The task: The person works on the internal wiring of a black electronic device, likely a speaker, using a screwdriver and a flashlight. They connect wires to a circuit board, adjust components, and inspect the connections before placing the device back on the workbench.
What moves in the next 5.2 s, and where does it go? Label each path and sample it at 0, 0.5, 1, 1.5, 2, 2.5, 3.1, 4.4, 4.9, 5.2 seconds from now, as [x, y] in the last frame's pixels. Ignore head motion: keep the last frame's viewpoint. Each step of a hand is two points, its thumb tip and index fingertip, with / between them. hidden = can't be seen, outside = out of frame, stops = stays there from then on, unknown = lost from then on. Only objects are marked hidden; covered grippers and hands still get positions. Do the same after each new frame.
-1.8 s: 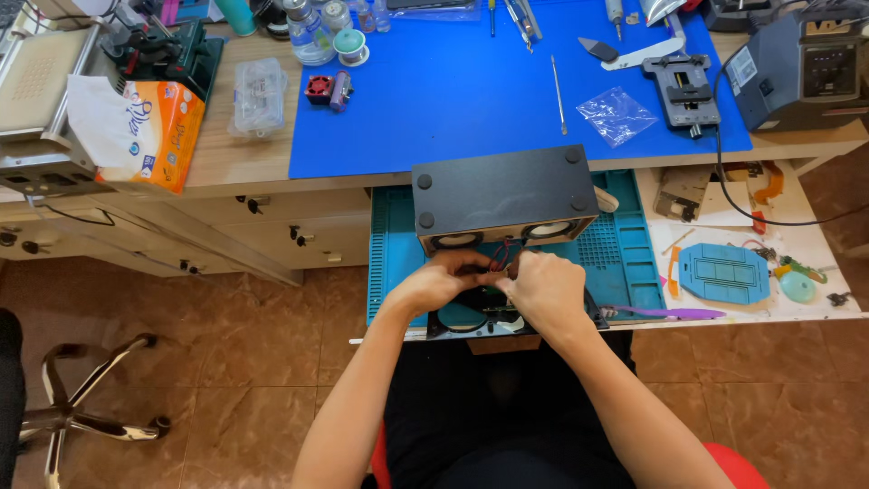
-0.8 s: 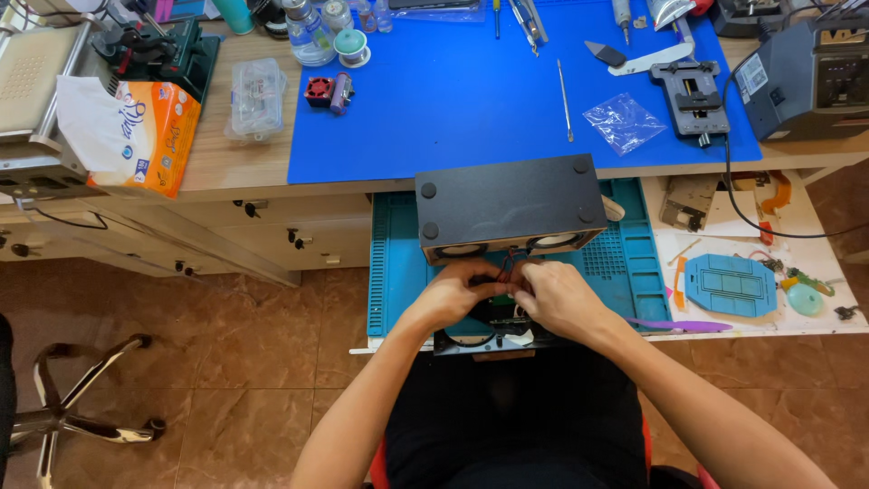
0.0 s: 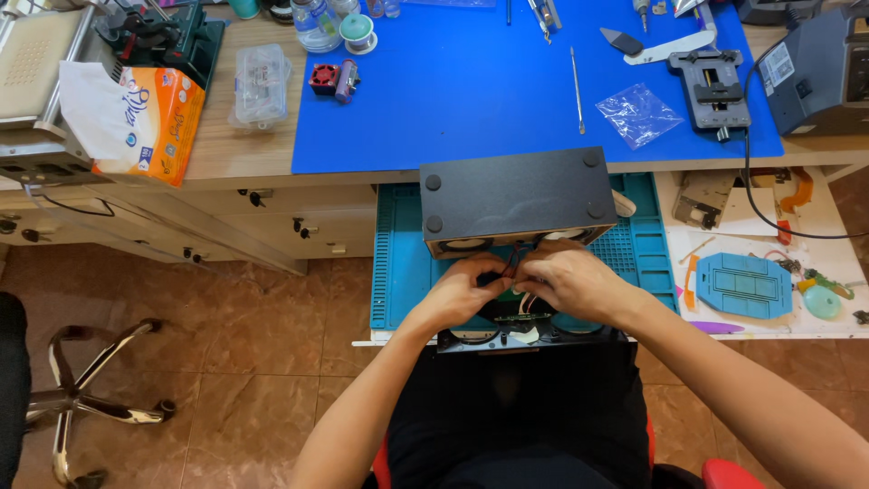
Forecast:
left hand: [511, 278]/[513, 274] [498, 263]/[512, 259] [519, 287]/[518, 279] [517, 287]/[518, 278] [512, 288]/[516, 279] [518, 288]/[517, 279] [517, 289]/[514, 280] [512, 283]/[514, 278] [513, 286]/[515, 280] [512, 291]/[514, 279]

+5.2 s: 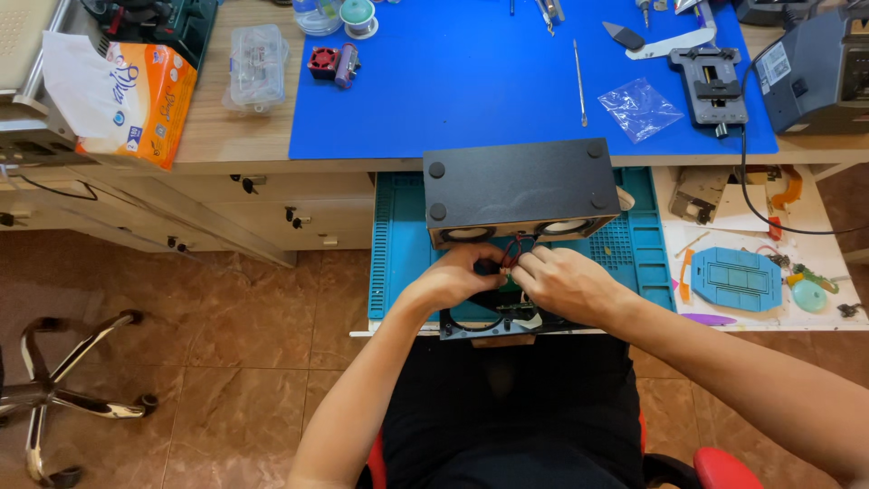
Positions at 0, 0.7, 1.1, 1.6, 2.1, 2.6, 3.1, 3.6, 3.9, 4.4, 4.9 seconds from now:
right hand: [523, 279]/[526, 275] [519, 273]/[517, 265] [513, 277]/[515, 266] [514, 277]/[518, 263] [520, 276]/[518, 270] [511, 267]/[516, 265] [512, 279]/[529, 273] [516, 271]/[517, 266] [521, 273]/[517, 273] [521, 265]/[518, 265] [515, 263]/[515, 264]

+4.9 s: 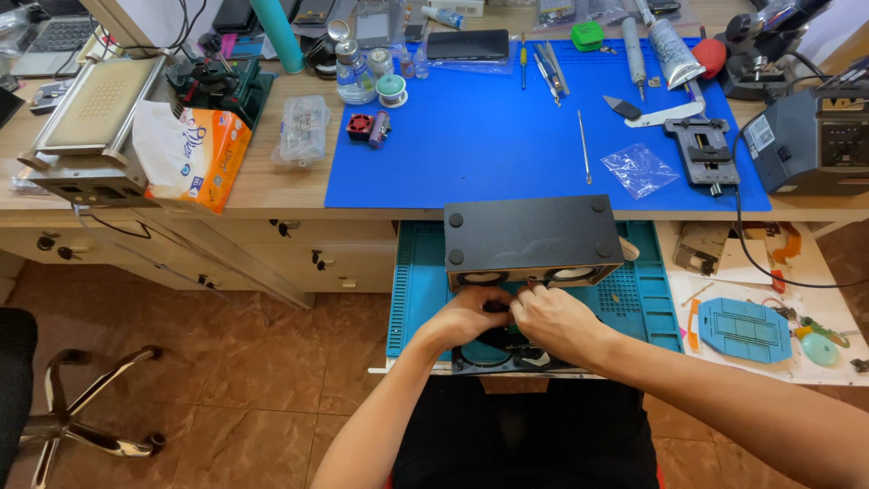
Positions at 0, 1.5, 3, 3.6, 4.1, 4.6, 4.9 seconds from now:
right hand: [528, 306]/[527, 307] [524, 319]/[524, 311] [524, 311]/[529, 311] [532, 326]/[522, 313] [534, 315]/[539, 309] stops

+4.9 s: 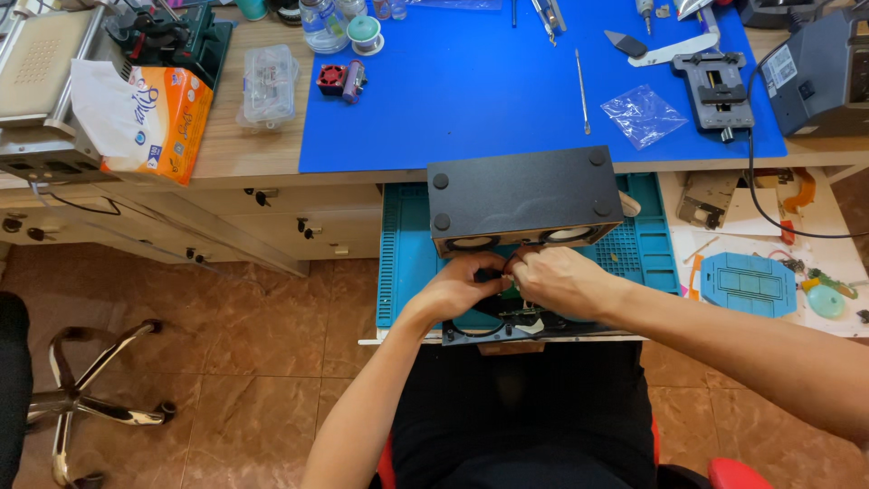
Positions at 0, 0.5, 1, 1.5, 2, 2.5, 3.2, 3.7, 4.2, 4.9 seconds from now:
right hand: [522, 278]/[523, 270] [513, 284]/[527, 275] [571, 266]/[573, 263] [671, 249]/[693, 280] [649, 260]/[659, 264] [542, 276]/[538, 263] [525, 275]/[520, 273] [521, 271]/[519, 271] [521, 274]/[523, 271] [527, 271]/[528, 271]

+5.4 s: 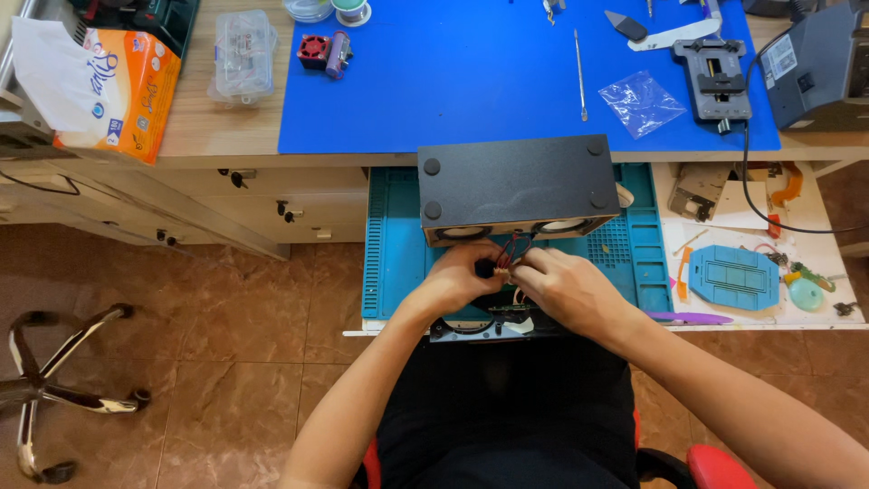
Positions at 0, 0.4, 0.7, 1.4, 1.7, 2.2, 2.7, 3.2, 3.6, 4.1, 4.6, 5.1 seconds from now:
right hand: [516, 277]/[519, 275] [516, 279]/[520, 276] [516, 273]/[515, 270] [513, 273]/[510, 268] [511, 278]/[510, 267] [511, 275]/[511, 264] [508, 273]/[508, 256] [520, 274]/[526, 275] [516, 268]/[518, 271] [513, 261]/[513, 271] [513, 263]/[520, 272] [521, 266]/[519, 264]

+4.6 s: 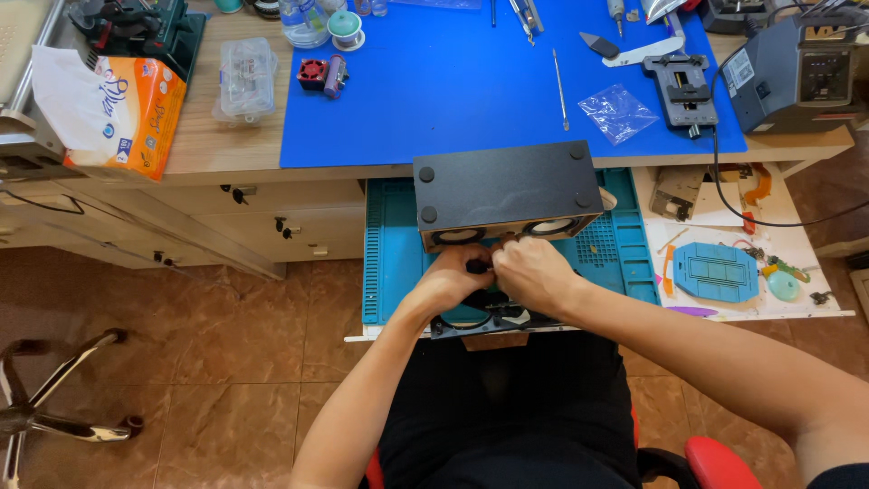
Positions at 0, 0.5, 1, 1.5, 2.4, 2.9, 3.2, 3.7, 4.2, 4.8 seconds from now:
right hand: [506, 265]/[513, 273] [514, 267]/[511, 266] [499, 264]/[501, 271] [501, 278]/[510, 266] [543, 259]/[543, 258] [514, 268]/[518, 258] [509, 270]/[510, 269] stops

